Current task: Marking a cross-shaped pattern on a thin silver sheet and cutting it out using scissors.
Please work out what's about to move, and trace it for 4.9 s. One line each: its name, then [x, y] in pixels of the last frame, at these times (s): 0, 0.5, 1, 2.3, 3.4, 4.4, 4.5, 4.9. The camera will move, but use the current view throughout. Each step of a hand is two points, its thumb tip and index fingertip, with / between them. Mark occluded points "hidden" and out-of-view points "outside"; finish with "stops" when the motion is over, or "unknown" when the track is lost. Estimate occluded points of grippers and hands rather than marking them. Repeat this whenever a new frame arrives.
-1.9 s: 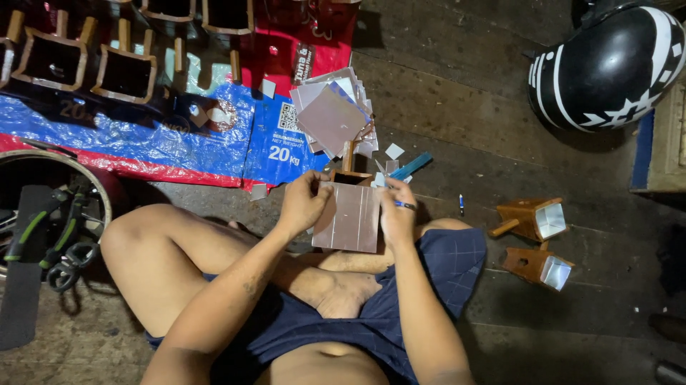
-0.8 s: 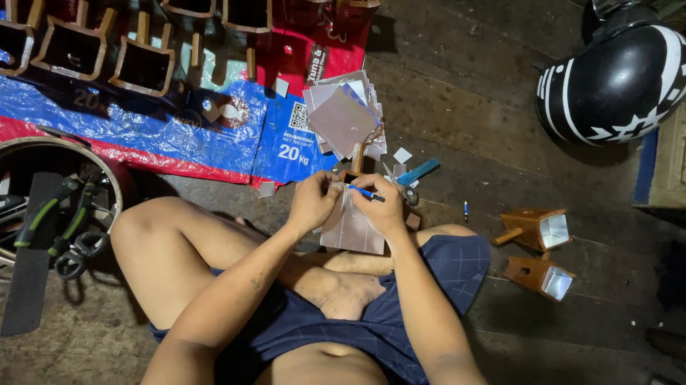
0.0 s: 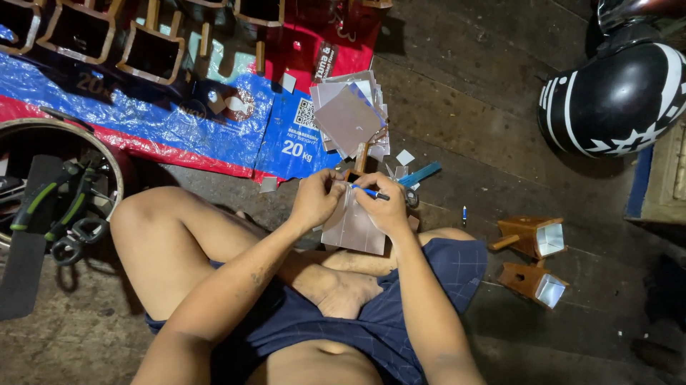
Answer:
thin silver sheet: [355, 222] [355, 220] [356, 218] [357, 219] [360, 219] [398, 229] [394, 232] [389, 233]
blue pen: [371, 192] [370, 191] [398, 202] [402, 206] [428, 221] [450, 263] [452, 263] [449, 250]
brown wooden holder with peg: [356, 175] [356, 175] [356, 175] [356, 175] [356, 175] [365, 186] [362, 187] [349, 189]
left hand: [343, 189]/[343, 182] [342, 189]/[342, 181] [342, 188]/[341, 182] [342, 189]/[341, 183] [343, 191]/[342, 183] [357, 196]/[365, 182] [357, 194]/[362, 182] [349, 198]/[342, 189]
right hand: [354, 191]/[361, 190] [355, 191]/[360, 190] [381, 194]/[390, 195] [387, 200]/[392, 201] [415, 207]/[415, 199] [423, 239]/[431, 228] [425, 238]/[431, 228] [425, 224]/[423, 222]

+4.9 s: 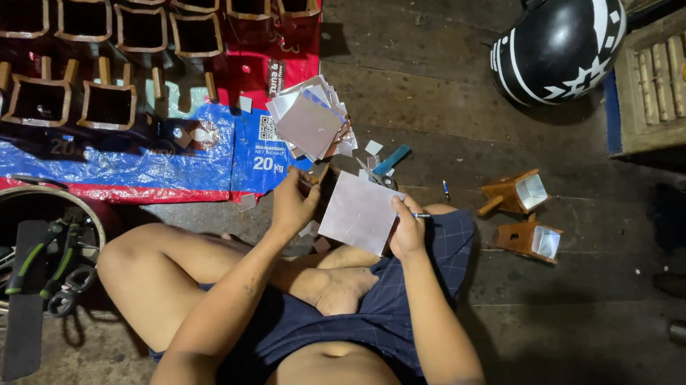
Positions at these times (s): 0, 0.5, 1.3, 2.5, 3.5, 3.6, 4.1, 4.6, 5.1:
thin silver sheet: [360, 213] [338, 214] stops
blue pen: [419, 216] [390, 206] [385, 203] [384, 203] [384, 204] [384, 204] [394, 203] [341, 191] [344, 187]
brown wooden holder with peg: [318, 182] [336, 180] stops
right hand: [392, 197]/[389, 195] [361, 195]/[364, 188] [355, 196]/[358, 186] [357, 194]/[359, 186] [357, 195]/[359, 187] [357, 195]/[359, 187] [382, 186]/[384, 184] [328, 191]/[331, 189] [329, 187]/[335, 185]

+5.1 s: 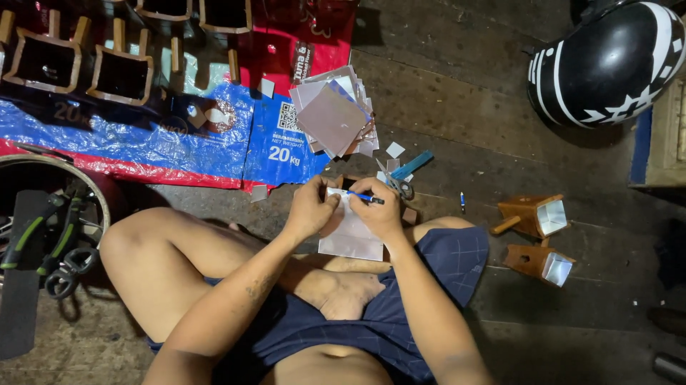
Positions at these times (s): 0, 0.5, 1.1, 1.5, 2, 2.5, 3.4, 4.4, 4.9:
thin silver sheet: [352, 226] [351, 226] [351, 225] [353, 225] [354, 224] [354, 224] [354, 223] [354, 199] [363, 178]
blue pen: [366, 197] [366, 197] [365, 196] [368, 195] [401, 207] [400, 203] [401, 203] hidden hidden
dark-handled scissors: [396, 184] [396, 184] [396, 184] [396, 184] [396, 184] [396, 184] [396, 184] [396, 184] [412, 187]
left hand: [337, 199]/[335, 189] [337, 198]/[335, 189] [336, 197]/[334, 189] [337, 198]/[335, 189] [338, 197]/[335, 188] [337, 197]/[335, 188] [337, 197]/[336, 188] [324, 182]/[321, 173] [326, 181]/[320, 170]
right hand: [350, 195]/[356, 194] [348, 196]/[354, 195] [348, 197]/[354, 196] [351, 193]/[355, 192] [382, 203]/[390, 203] [382, 199]/[388, 199] [383, 200]/[388, 200] [395, 219]/[393, 208] [398, 201]/[408, 186]

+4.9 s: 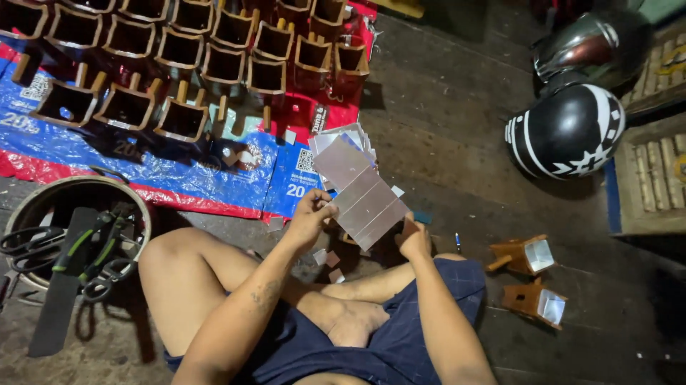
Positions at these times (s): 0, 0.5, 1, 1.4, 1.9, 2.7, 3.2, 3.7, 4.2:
thin silver sheet: [368, 209] [372, 185] [445, 186] [431, 192] [428, 190] stops
dark-handled scissors: [408, 222] [409, 264] [418, 280] [414, 264] [409, 254] [407, 249] [406, 245] [404, 245] [408, 250]
left hand: [336, 210]/[331, 200] [352, 221]/[351, 187] [406, 233]/[410, 186] [399, 244]/[395, 193] [397, 242]/[389, 193] [397, 243]/[389, 194] [398, 241]/[386, 191] [397, 244]/[384, 195] [400, 250]/[387, 198]
right hand: [397, 235]/[405, 223] [398, 286]/[406, 255] [394, 296]/[393, 266] [402, 292]/[389, 257] [401, 288]/[384, 235] [401, 282]/[385, 239] [399, 284]/[387, 246] [389, 292]/[392, 268] [384, 290]/[389, 263]

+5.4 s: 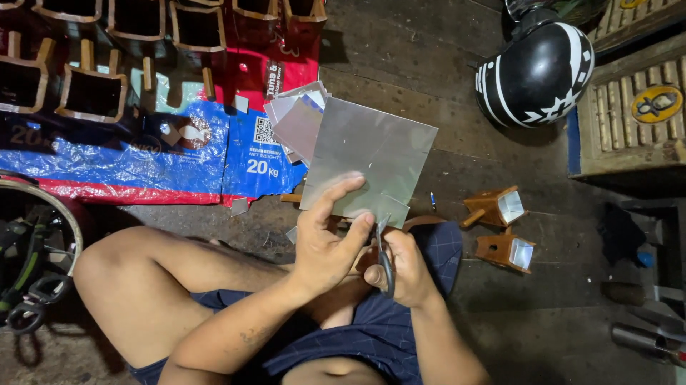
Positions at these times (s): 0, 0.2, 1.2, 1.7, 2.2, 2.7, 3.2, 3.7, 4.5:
thin silver sheet: [369, 163] [369, 162] [368, 159] [368, 159] [370, 164] [391, 181] [395, 176] [410, 197] [398, 171]
dark-handled scissors: [384, 255] [384, 255] [379, 246] [379, 246] [376, 240] [446, 231] [436, 240] [466, 224] [386, 262]
left hand: [371, 216]/[361, 178] [371, 217]/[359, 178] [370, 215]/[356, 175] [370, 218]/[355, 179] [366, 222]/[353, 182] [371, 226]/[358, 187] [367, 212]/[354, 183] [386, 226]/[364, 182] [373, 225]/[361, 179]
right hand: [354, 275]/[366, 257] [354, 275]/[361, 252] [353, 281]/[358, 255] [343, 273]/[352, 250] [350, 239]/[363, 237] [393, 222]/[444, 206] [399, 229]/[434, 221] [417, 208]/[460, 199] [361, 278]/[358, 249]

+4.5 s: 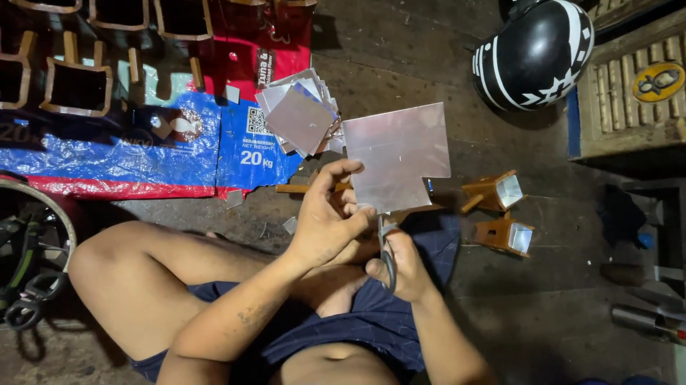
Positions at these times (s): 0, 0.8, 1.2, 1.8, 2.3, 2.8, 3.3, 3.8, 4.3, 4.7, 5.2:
thin silver sheet: [397, 158] [399, 156] [400, 155] [400, 154] [399, 151] [399, 152] [398, 154] [366, 147] [362, 144] stops
dark-handled scissors: [386, 250] [389, 243] [388, 242] [386, 242] [387, 239] [390, 241] [388, 241] [379, 248] [384, 232] stops
left hand: [372, 213]/[359, 166] [371, 215]/[360, 164] [371, 214]/[358, 163] [371, 216]/[358, 165] [370, 217]/[356, 170] [372, 221]/[356, 174] [371, 224]/[355, 179] [360, 198]/[358, 179] [368, 193]/[357, 167] stops
right hand: [360, 267]/[357, 238] [355, 252]/[354, 235] [356, 255]/[356, 237] [353, 254]/[358, 246] [351, 265]/[363, 251] [356, 269]/[367, 253] [353, 266]/[364, 255] [352, 275]/[348, 242] [349, 237]/[359, 232] [353, 242]/[358, 235] [355, 247]/[356, 232]

